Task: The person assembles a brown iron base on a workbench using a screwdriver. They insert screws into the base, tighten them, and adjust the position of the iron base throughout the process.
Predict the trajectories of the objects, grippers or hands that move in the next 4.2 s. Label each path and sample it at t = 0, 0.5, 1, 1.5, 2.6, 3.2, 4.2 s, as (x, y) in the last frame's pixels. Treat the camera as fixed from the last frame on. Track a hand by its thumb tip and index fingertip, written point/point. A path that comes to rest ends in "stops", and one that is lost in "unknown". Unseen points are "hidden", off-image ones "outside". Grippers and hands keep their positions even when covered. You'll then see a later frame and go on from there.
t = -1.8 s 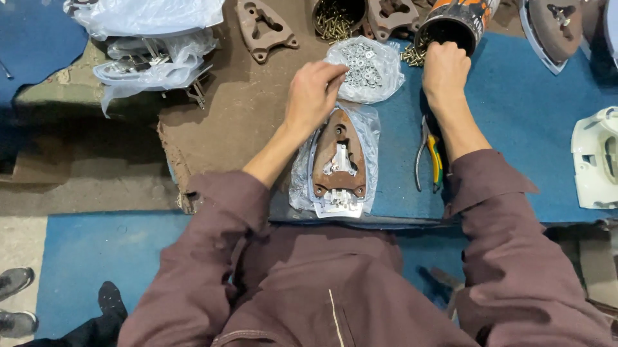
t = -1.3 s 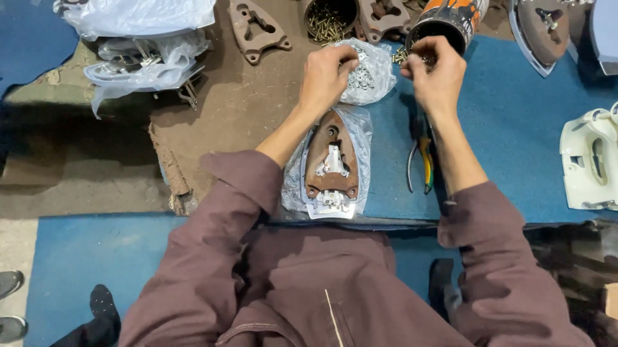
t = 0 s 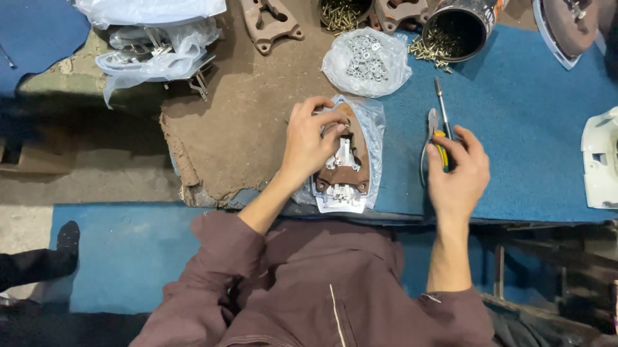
black screwdriver with red cap: (449, 137) (465, 152) (505, 87) (443, 100) (375, 76) (366, 118) (377, 87)
left hand: (339, 126)/(343, 125) (331, 133)/(338, 134) (341, 125)/(329, 98) (340, 125)/(331, 101) (342, 43)/(355, 52) (406, 54)/(428, 41) (380, 50)/(406, 47)
right hand: (433, 147)/(439, 140) (473, 183)/(489, 171) (452, 80)/(454, 84) (380, 108)/(382, 107) (348, 108)/(350, 105) (361, 117)/(363, 122) (381, 35)/(364, 37)

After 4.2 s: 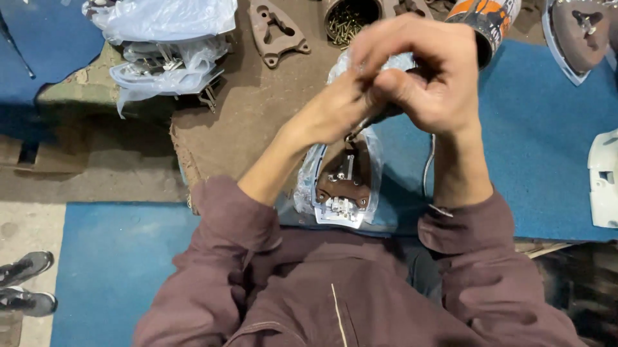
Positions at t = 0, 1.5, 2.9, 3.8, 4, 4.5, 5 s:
black screwdriver with red cap: (379, 115) (377, 93) (382, 94) (373, 102) (370, 109) (392, 118) (379, 104)
left hand: (381, 87)/(408, 75) (328, 219)/(336, 180) (325, 220)/(334, 179) (330, 220)/(338, 178) (332, 217)/(337, 178) (332, 223)/(336, 181) (328, 220)/(339, 176)
right hand: (380, 80)/(366, 73) (358, 98)/(378, 93) (366, 37)/(380, 68) (366, 110)/(373, 98) (375, 122)/(383, 108) (408, 62)/(394, 90) (371, 116)/(390, 110)

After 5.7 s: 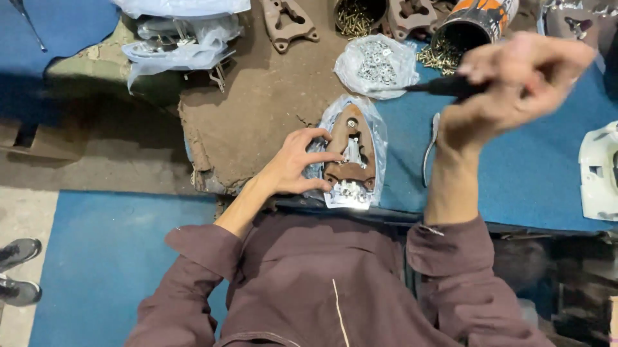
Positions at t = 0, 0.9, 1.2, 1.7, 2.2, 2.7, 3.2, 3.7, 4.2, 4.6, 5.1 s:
black screwdriver with red cap: (459, 88) (403, 144) (403, 144) (403, 144) (403, 143) (455, 156) (484, 167) (464, 159) (419, 149) (426, 200) (439, 189)
brown iron base on plastic-wrapped soleplate: (351, 154) (350, 153) (350, 153) (350, 153) (350, 153) (349, 154) (349, 152) (350, 152) (364, 191) stops
left hand: (330, 187)/(343, 160) (314, 130)/(313, 114) (312, 128)/(312, 116) (310, 123)/(307, 113) (305, 128)/(303, 117) (369, 186)/(366, 169) (369, 187)/(361, 162) (369, 186)/(361, 161) (426, 156)/(418, 115) (463, 186)/(487, 209) (421, 160)/(444, 147)
right hand: (522, 57)/(526, 53) (444, 61)/(440, 61) (452, 66)/(446, 60) (380, 193)/(380, 186) (376, 179)/(377, 168) (470, 179)/(482, 157) (406, 167)/(415, 165) (393, 171)/(401, 168) (384, 175)/(388, 179) (410, 173)/(420, 184) (400, 220)/(395, 165)

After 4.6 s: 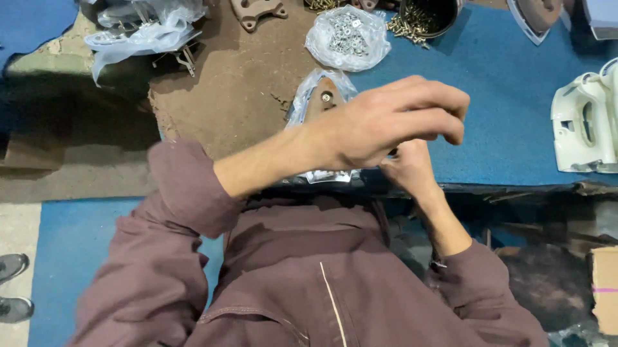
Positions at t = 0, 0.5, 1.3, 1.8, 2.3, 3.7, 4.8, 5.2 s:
black screwdriver with red cap: (396, 147) (398, 119) (361, 104) (375, 87) (376, 72) (382, 98) (361, 99) (372, 96)
brown iron base on plastic-wrapped soleplate: (326, 125) (326, 125) (324, 124) (326, 115) (327, 109) (330, 118) stops
left hand: (426, 122)/(451, 142) (390, 111)/(413, 98) (323, 126)/(333, 100) (319, 119)/(328, 97) stops
right hand: (388, 136)/(398, 147) (363, 155)/(357, 105) (343, 79)/(350, 98) (364, 101)/(380, 101) (402, 140)/(401, 126) (388, 144)/(388, 128) (343, 101)/(356, 84) (377, 134)/(384, 118)

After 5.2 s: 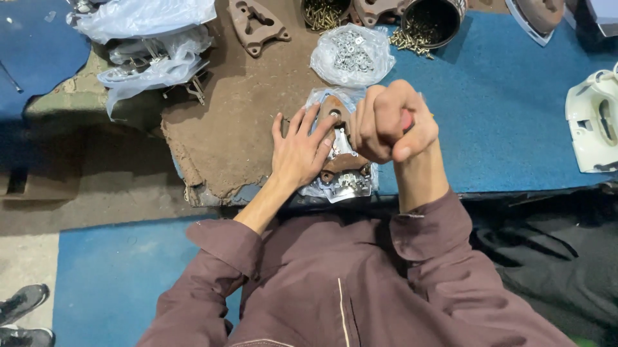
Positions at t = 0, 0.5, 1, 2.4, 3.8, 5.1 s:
black screwdriver with red cap: (394, 137) (385, 120) (388, 120) (393, 118) (417, 119) (464, 131)
left hand: (328, 140)/(335, 118) (328, 141)/(336, 118) (328, 141)/(336, 117) (329, 140)/(337, 116) (333, 146)/(338, 116) (400, 41)/(403, 47)
right hand: (396, 165)/(401, 146) (362, 111)/(375, 103) (369, 100)/(382, 93) (376, 103)/(383, 101) (463, 145)/(443, 134) (424, 140)/(422, 140)

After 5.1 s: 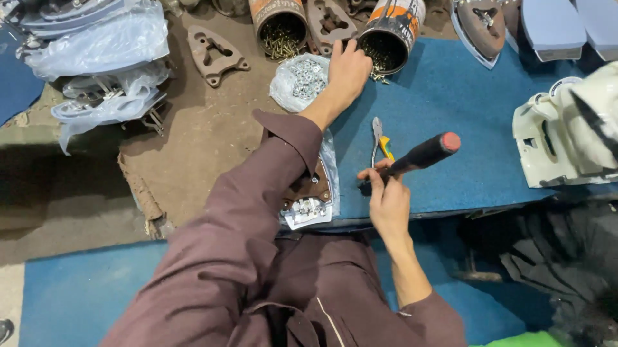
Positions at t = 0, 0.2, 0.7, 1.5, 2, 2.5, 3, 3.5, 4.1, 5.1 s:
black screwdriver with red cap: (410, 162) (440, 161) (414, 198) (403, 245) (347, 206) (304, 164) (256, 194) (288, 206) (300, 185) (275, 195)
brown iron base on plastic-wrapped soleplate: (309, 176) (309, 176) (309, 176) (309, 176) (309, 176) (309, 176) (307, 182) (297, 179) (269, 203) (288, 171)
small brass screw: hidden hidden (294, 161) (292, 211) (283, 207) (278, 209) hidden hidden (257, 230) hidden
left hand: (356, 70)/(360, 76) (357, 75)/(359, 66) (289, 165)/(293, 154) (284, 213)/(292, 207) (270, 213)/(290, 207) (192, 171)/(234, 175) (257, 173)/(283, 166) (321, 178)/(343, 194) (293, 198)/(326, 191) (288, 213)/(289, 175)
right hand: (375, 171)/(374, 170) (385, 160)/(385, 159) (358, 187)/(367, 175) (327, 247)/(336, 230) (281, 211)/(292, 210) (275, 202)/(270, 200) (285, 233)/(314, 161) (294, 225)/(302, 170) (357, 212)/(366, 108) (301, 236)/(302, 214)

